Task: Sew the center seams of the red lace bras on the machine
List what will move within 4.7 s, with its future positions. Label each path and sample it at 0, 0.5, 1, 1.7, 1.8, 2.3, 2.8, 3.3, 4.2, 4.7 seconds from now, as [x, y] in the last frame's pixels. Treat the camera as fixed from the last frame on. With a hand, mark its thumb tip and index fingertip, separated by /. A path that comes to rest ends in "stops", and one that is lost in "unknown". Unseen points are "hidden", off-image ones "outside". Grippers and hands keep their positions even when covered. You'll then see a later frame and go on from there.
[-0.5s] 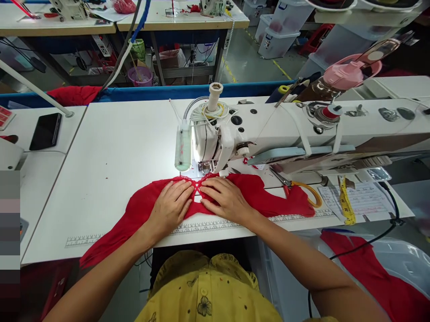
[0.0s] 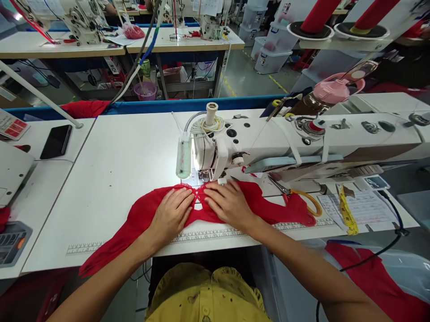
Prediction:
red lace bra: [198, 199] [206, 205] [194, 220] [192, 223] [193, 223] [193, 225] [192, 229] [197, 234] [199, 232] [200, 230]
left hand: [189, 206]/[196, 195] [201, 205]/[204, 207] [191, 210]/[191, 215] [191, 213]/[191, 219] [191, 213]/[192, 218] [186, 213]/[189, 208] [185, 212]/[188, 215] [187, 213]/[193, 214] [197, 210]/[196, 213] [195, 210]/[191, 214]
right hand: [208, 198]/[204, 191] [215, 194]/[216, 196] [204, 221]/[203, 220] [197, 214]/[195, 212] [199, 213]/[196, 213] [199, 211]/[197, 212] [198, 210]/[195, 215] [201, 214]/[199, 217] [198, 207]/[202, 209] [202, 214]/[200, 215]

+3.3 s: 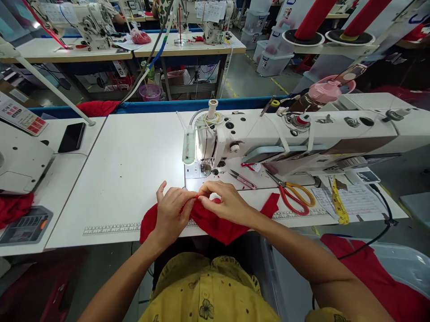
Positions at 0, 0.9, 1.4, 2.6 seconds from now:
red lace bra: [200, 215] [202, 212] [202, 212] [214, 212]
scissors with red and yellow handles: [287, 191] [287, 191] [287, 191] [248, 207]
left hand: [191, 197]/[197, 198] [200, 194]/[199, 198] [198, 193]/[195, 198] [211, 191]/[206, 196]
right hand: [203, 197]/[202, 200] [202, 190]/[204, 194] [205, 198]/[203, 199] [241, 214]/[250, 207]

